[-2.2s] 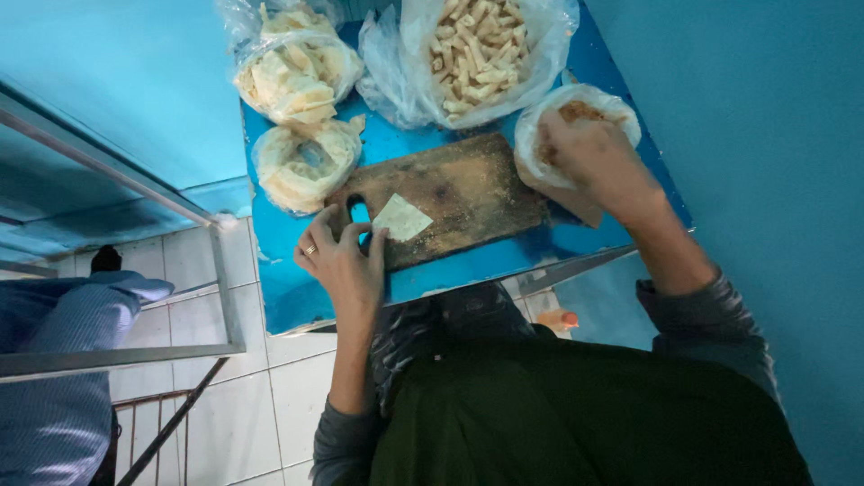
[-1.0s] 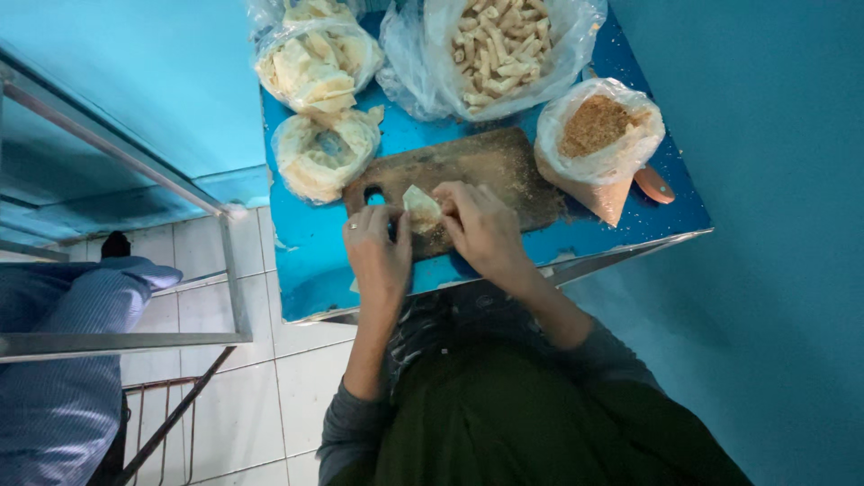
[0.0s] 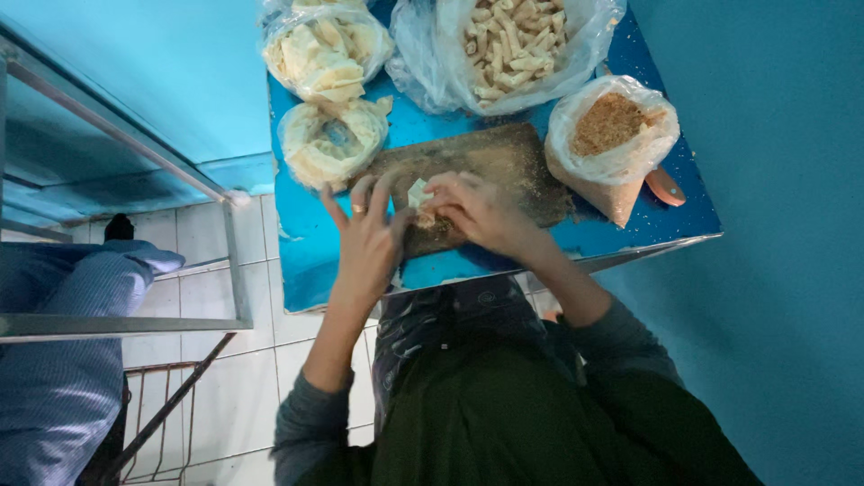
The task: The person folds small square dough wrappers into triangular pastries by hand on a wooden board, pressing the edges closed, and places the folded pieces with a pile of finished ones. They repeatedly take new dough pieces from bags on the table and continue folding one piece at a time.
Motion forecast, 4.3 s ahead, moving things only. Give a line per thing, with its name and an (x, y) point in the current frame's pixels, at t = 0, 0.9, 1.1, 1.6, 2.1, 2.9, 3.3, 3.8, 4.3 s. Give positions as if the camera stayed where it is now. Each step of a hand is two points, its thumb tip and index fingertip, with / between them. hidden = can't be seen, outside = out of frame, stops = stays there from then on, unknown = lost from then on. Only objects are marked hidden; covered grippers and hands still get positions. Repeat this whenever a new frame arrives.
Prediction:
small dough wrapper: (420, 198) (419, 193) (416, 192) (415, 196) (412, 196) (415, 188) (422, 182) (412, 179) (429, 208)
left hand: (402, 222)/(406, 210) (412, 201)/(406, 194) (413, 218)/(406, 200) (411, 198)/(404, 184) (407, 198)/(406, 189) (377, 187)/(351, 160) (344, 261)/(323, 243) (356, 264)/(342, 249) (405, 215)/(399, 190)
right hand: (438, 213)/(431, 192) (424, 208)/(426, 197) (427, 205)/(429, 194) (421, 200)/(423, 187) (422, 200)/(424, 191) (419, 183)/(416, 171) (431, 171)/(421, 158) (420, 187)/(397, 158) (437, 206)/(416, 178)

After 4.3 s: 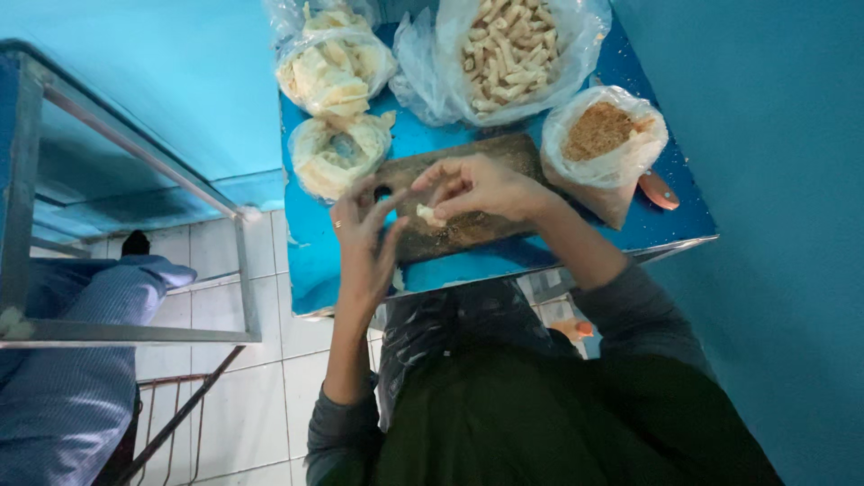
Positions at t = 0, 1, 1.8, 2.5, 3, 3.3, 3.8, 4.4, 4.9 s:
stack of dough wrappers: hidden hidden hidden hidden hidden hidden (320, 71) (422, 213) (485, 165)
left hand: (408, 220)/(402, 197) (341, 247)/(328, 236) (338, 242)/(331, 232) (338, 237)/(325, 225) (338, 238)/(327, 228) (337, 236)/(327, 227) (333, 237)/(324, 228) stops
right hand: (438, 212)/(419, 186) (535, 67)/(543, 42) (558, 32)/(555, 10) (333, 87)/(316, 68) (348, 105)/(330, 79) (345, 73)/(340, 64) (337, 85)/(337, 55) (439, 217)/(429, 194) (479, 175)/(478, 150)

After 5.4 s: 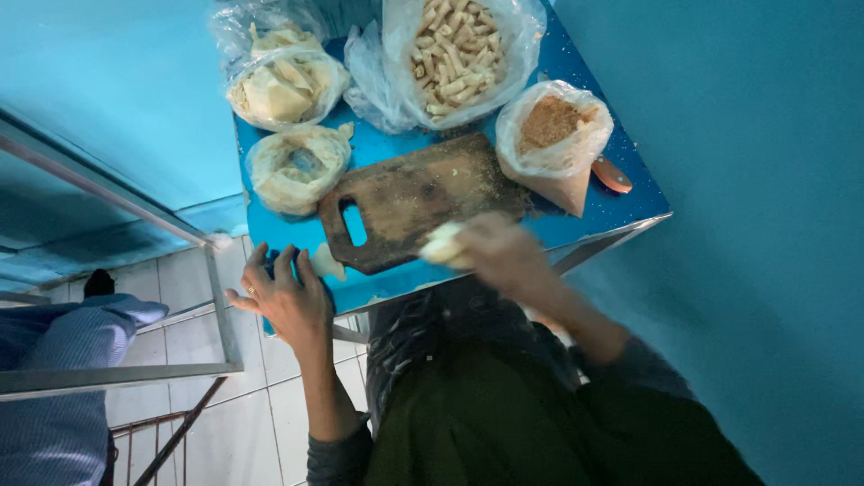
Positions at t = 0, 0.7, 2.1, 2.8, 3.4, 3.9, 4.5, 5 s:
stack of dough wrappers: (444, 244) (430, 167) (424, 231) (421, 215) (384, 242) (396, 259) (312, 274) (310, 274)
small dough wrapper: hidden hidden hidden hidden hidden (424, 235) (475, 206) (466, 202)
left hand: (303, 255)/(293, 250) (374, 269)/(325, 228) (373, 260)/(352, 223) (443, 262)/(416, 235) (384, 267)/(380, 264) (390, 271)/(381, 265) (304, 273)/(278, 260) (296, 267)/(285, 260)
right hand: (462, 255)/(459, 240) (445, 186)/(446, 162) (438, 235)/(424, 189) (433, 234)/(430, 200) (406, 262)/(408, 244) (441, 232)/(432, 227) (499, 195)/(480, 185) (488, 196)/(478, 183)

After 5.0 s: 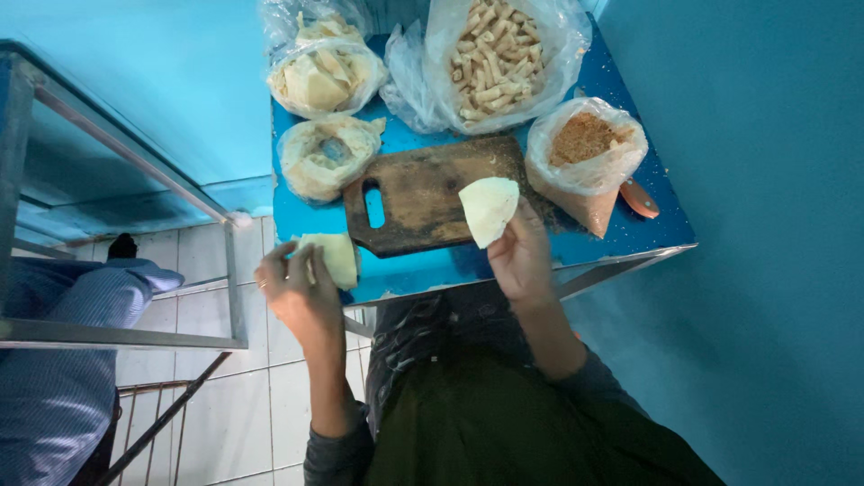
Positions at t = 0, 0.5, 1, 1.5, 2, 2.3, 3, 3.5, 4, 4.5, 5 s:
small dough wrapper: hidden (415, 228) (419, 198) (428, 199) stops
small dough wrapper: hidden hidden hidden hidden hidden hidden (461, 233) (421, 219) (425, 216) hidden hidden
small dough wrapper: (489, 208) (403, 255) (394, 257) (395, 254) (421, 259) (423, 260) (413, 257) (378, 263) (406, 248) (436, 228) (438, 222)
left hand: (318, 251)/(308, 243) (381, 250)/(398, 244) (390, 276)/(384, 231) (385, 265)/(381, 234) (418, 271)/(423, 242) (405, 267)/(417, 238) (384, 272)/(398, 241) (349, 278)/(359, 246) (377, 262)/(389, 234) (421, 243)/(412, 214) (430, 243)/(425, 225)
right hand: (512, 204)/(503, 190) (426, 231)/(420, 228) (428, 219)/(426, 201) (431, 225)/(428, 200) (434, 272)/(439, 250) (464, 235)/(463, 230) (490, 225)/(471, 219) (424, 238)/(431, 221) (445, 249)/(442, 219) (456, 230)/(454, 212) (455, 231)/(454, 212)

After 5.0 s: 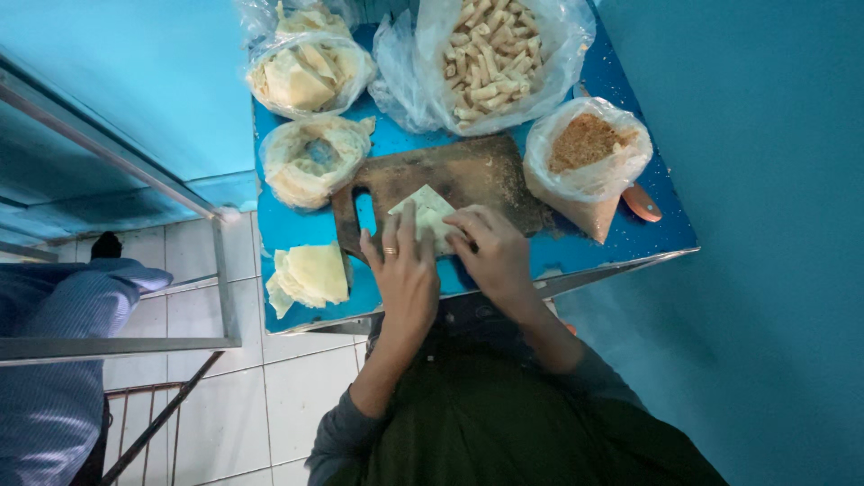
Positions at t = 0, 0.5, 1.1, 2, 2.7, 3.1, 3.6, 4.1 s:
left hand: (425, 251)/(420, 232) (430, 257)/(430, 222) (433, 255)/(429, 223) (426, 253)/(431, 224) (421, 257)/(430, 222) (404, 251)/(411, 221) (402, 247)/(389, 237) (399, 246)/(393, 232)
right hand: (451, 238)/(450, 219) (402, 161)/(362, 156) (347, 161)/(341, 166) (464, 223)/(431, 211) (540, 177)/(531, 129) (562, 163)/(564, 141) (555, 148)/(582, 130) (427, 247)/(424, 232)

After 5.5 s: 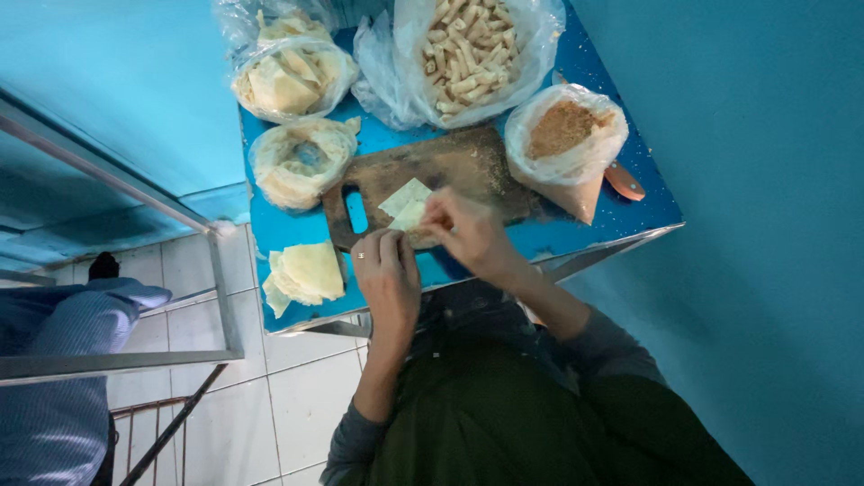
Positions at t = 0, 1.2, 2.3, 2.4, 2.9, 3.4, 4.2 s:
left hand: (405, 238)/(400, 235) (411, 240)/(406, 226) (414, 224)/(400, 219) (413, 227)/(398, 215) (408, 234)/(405, 227) (407, 223)/(399, 215) (409, 215)/(403, 211)
right hand: (427, 225)/(431, 209) (450, 232)/(448, 219) (425, 219)/(418, 197) (425, 221)/(420, 199) (422, 223)/(420, 209) (419, 219)/(422, 206) (420, 209)/(420, 190)

